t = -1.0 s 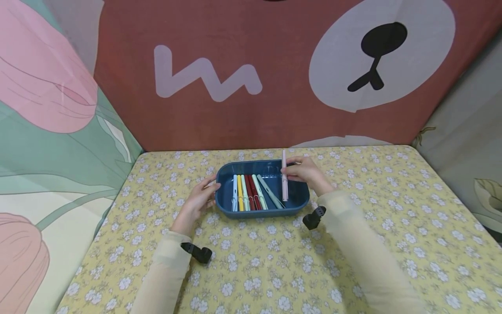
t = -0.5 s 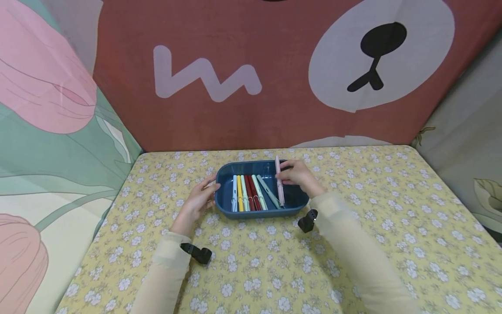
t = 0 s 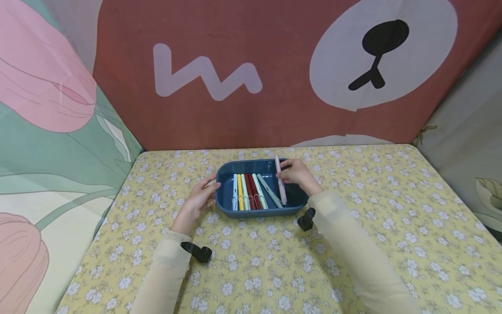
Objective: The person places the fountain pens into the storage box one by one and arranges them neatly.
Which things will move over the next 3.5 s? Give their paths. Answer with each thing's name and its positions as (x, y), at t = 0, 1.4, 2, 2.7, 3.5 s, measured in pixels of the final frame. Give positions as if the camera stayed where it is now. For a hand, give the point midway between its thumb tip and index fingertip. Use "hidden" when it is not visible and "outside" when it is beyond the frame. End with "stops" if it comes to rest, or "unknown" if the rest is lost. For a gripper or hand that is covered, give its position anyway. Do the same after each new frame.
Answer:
pink fountain pen: (280, 180) (274, 187) stops
right hand: (280, 172) (274, 181) (273, 183) (272, 186) (274, 181)

